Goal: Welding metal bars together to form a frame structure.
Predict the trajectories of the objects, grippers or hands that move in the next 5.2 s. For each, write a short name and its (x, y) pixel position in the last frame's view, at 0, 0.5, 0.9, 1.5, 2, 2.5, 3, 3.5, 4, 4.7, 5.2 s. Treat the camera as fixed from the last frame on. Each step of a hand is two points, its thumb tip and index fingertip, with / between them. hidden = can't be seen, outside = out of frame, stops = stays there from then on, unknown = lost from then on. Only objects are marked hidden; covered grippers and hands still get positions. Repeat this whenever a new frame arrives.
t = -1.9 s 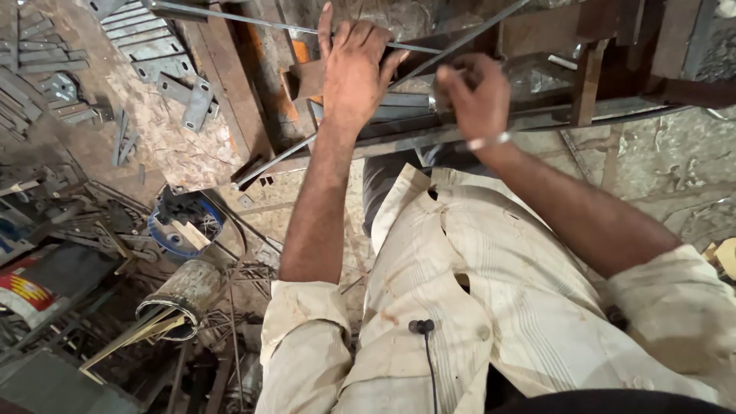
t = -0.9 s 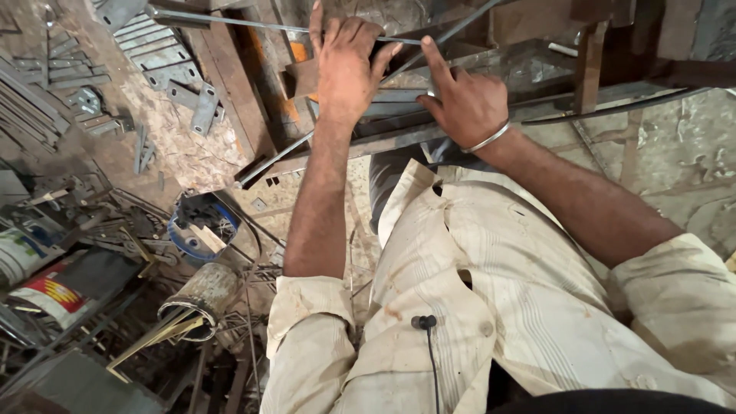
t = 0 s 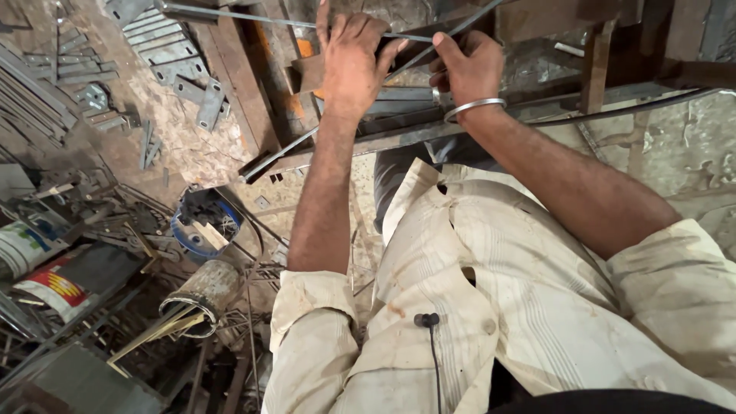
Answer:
right hand: (439, 34)/(441, 53) (427, 87)/(450, 44) (428, 100)/(438, 37) (431, 102)/(441, 40) (428, 105)/(444, 35) (425, 113)/(442, 35) (425, 115)/(446, 37) (425, 114)/(444, 38) (424, 114)/(436, 42) (430, 105)/(427, 41) (423, 104)/(428, 45)

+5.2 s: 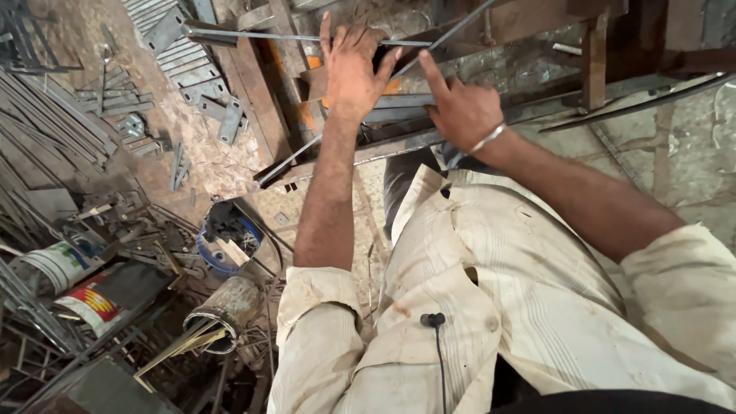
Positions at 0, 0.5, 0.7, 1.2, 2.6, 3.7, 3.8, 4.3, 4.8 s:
left hand: (399, 49)/(383, 34) (396, 45)/(382, 30) (397, 49)/(381, 35) (399, 51)/(382, 36) (408, 57)/(396, 42) (404, 62)/(392, 50) stops
right hand: (425, 107)/(428, 50) (435, 29)/(436, 25) (441, 45)/(445, 38) (442, 52)/(446, 41) (451, 84)/(447, 64) (436, 60)/(437, 45) (437, 62)/(436, 49) (434, 60)/(440, 42) (434, 61)/(439, 43)

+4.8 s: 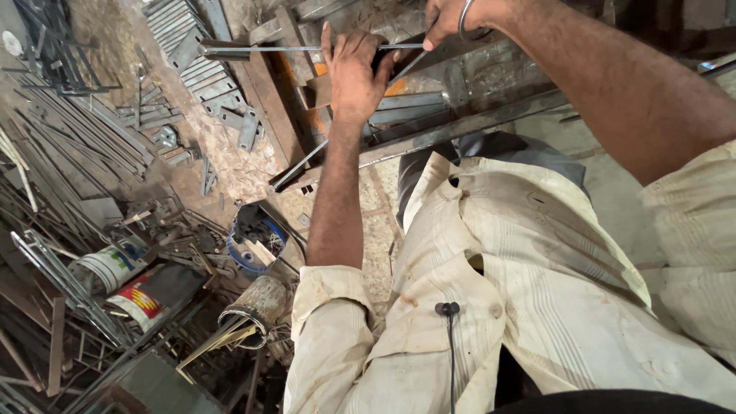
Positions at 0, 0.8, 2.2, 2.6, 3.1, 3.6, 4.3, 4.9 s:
left hand: (397, 52)/(384, 42) (396, 53)/(384, 41) (389, 52)/(374, 40) stops
right hand: (427, 50)/(432, 31) (426, 49)/(431, 34) (444, 63)/(429, 51) (440, 67)/(428, 51) (433, 86)/(424, 53) (431, 80)/(423, 52) (427, 89)/(423, 53) (422, 93)/(418, 52)

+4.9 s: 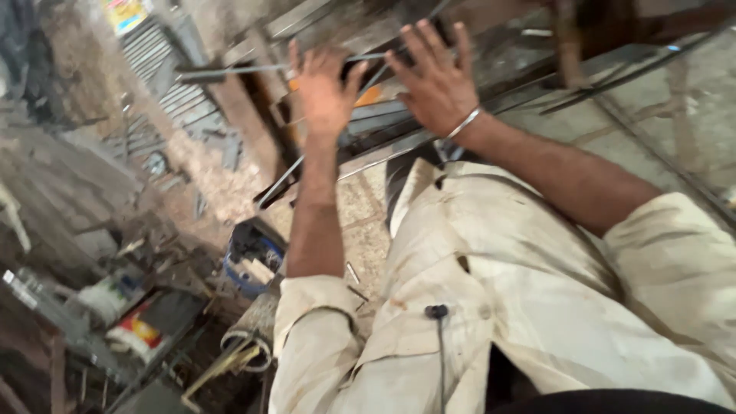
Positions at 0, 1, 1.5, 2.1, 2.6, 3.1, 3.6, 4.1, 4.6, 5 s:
black MIG welding torch: hidden hidden hidden outside (598, 125) (484, 123) (476, 120) (471, 120) (465, 120) (463, 119)
left hand: (366, 63)/(349, 52) (369, 64)/(351, 57) (377, 53)/(363, 41) (377, 67)/(361, 55) (373, 72)/(356, 59) (368, 75)/(353, 68) (367, 73)/(352, 61) stops

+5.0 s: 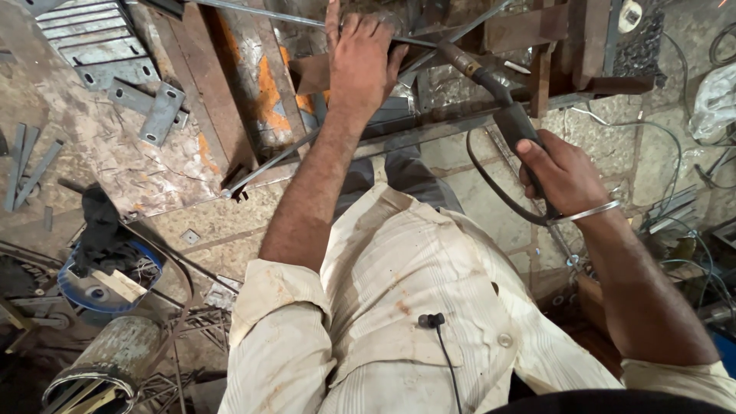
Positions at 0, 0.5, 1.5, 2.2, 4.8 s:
black MIG welding torch: (513, 121) (515, 119) (545, 124) (544, 147) (728, 70)
left hand: (404, 49)/(391, 31) (405, 47)/(390, 36) (406, 45)/(393, 21) (348, 41)/(340, 16) (326, 86)/(310, 72)
right hand: (520, 141)/(524, 162) (520, 141)/(517, 155) (551, 145)/(537, 153) (544, 165)/(534, 168) outside

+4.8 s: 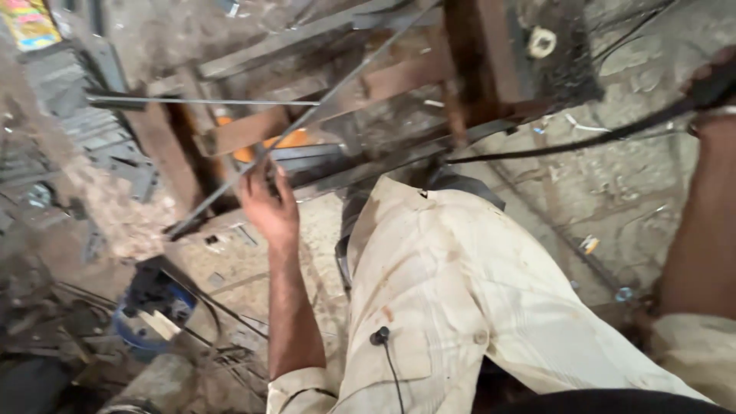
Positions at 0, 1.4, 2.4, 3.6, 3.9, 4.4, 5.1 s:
grey flat metal bar with short end pin (L-shaped): hidden hidden outside (170, 9) (255, 46) (287, 78) (290, 83)
left hand: (284, 166)/(269, 157) (318, 149)/(310, 145) outside outside (116, 60)/(134, 42) (190, 96)/(211, 83) (243, 86)/(250, 79)
right hand: outside/(724, 72) (630, 51)/(618, 49) (525, 228)/(545, 222) outside (397, 41)/(399, 34) (388, 75)/(391, 51) (387, 79)/(390, 64)

